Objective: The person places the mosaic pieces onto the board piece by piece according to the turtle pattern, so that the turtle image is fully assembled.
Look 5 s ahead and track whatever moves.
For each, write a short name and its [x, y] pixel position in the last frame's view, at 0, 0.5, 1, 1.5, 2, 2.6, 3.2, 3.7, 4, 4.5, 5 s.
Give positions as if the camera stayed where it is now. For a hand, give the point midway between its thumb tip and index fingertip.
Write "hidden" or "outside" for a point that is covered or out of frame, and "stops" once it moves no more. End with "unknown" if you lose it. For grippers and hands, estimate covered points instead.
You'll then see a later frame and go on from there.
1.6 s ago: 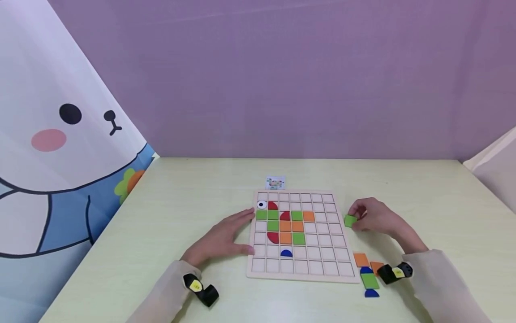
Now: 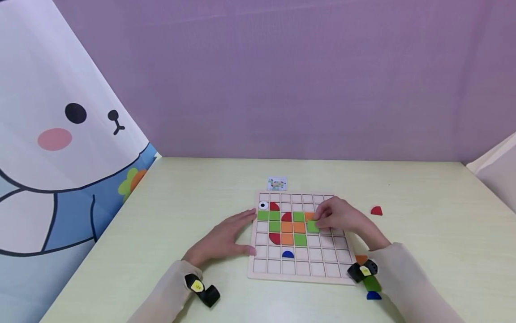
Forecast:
orange square tile: [380, 271] [380, 271] [380, 271] [380, 271] [380, 271] [380, 271] [380, 271] [381, 272] [377, 264] [372, 251] [359, 241]
right hand: [313, 224] [311, 227] [312, 227] [313, 227] [326, 223] [361, 237] [381, 264] [382, 271] [378, 266] [372, 253] [360, 242]

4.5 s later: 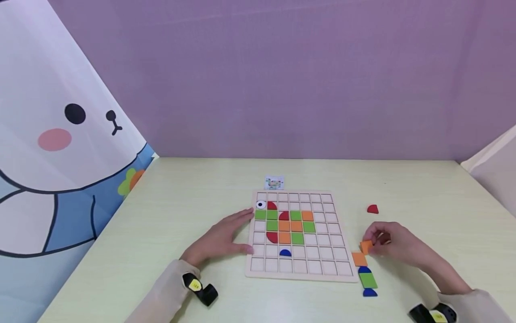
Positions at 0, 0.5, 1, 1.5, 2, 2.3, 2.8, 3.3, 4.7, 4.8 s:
orange square tile: [367, 247] [354, 238] [333, 236] [315, 238] stops
right hand: [367, 248] [356, 238] [331, 235] [313, 236] [309, 236] [308, 237] [307, 237] [321, 228] [369, 214] [367, 216]

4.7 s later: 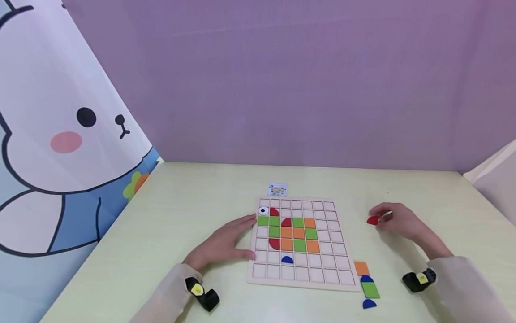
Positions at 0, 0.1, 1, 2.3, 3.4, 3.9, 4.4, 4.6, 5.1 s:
red quarter-circle tile: [373, 221] [369, 222] [351, 224] [325, 220] [321, 223] stops
right hand: [372, 222] [369, 224] [350, 227] [323, 220] [319, 223] [320, 223] [319, 224] [322, 224] [341, 226]

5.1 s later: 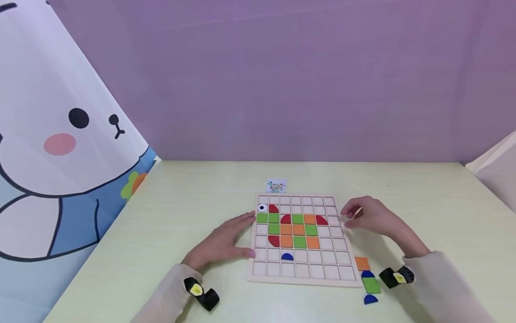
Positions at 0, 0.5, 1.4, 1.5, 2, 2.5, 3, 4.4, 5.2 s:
orange square tile: [363, 264] [363, 264] [363, 262] [365, 260] [360, 245] [357, 240] [354, 237] [331, 229] [325, 231]
green square tile: [372, 285] [372, 285] [372, 282] [372, 277] [368, 251] stops
blue semicircle tile: [368, 275] [368, 275] [372, 273] [375, 270] [374, 249] [367, 246] stops
blue semicircle tile: [370, 299] [370, 299] [367, 293] [366, 287] [358, 257] stops
right hand: [341, 222] [356, 244] [358, 278] [359, 274] [355, 252] [353, 244] [352, 239] [329, 227] [322, 228]

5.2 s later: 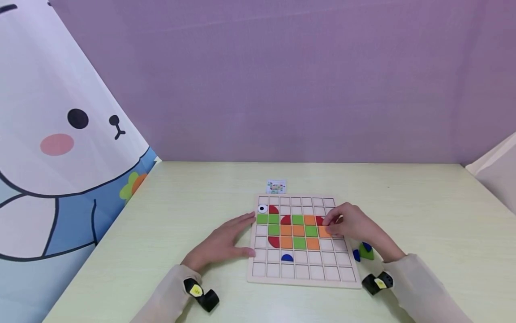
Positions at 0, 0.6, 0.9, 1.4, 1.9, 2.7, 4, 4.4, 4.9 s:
green square tile: [366, 253] [366, 253] [366, 253] [366, 253] [366, 251] [362, 247] [362, 245] [355, 242] [339, 240]
right hand: [322, 229] [324, 230] [325, 230] [344, 236] [364, 252] [361, 249] [362, 247] [352, 241] [335, 238]

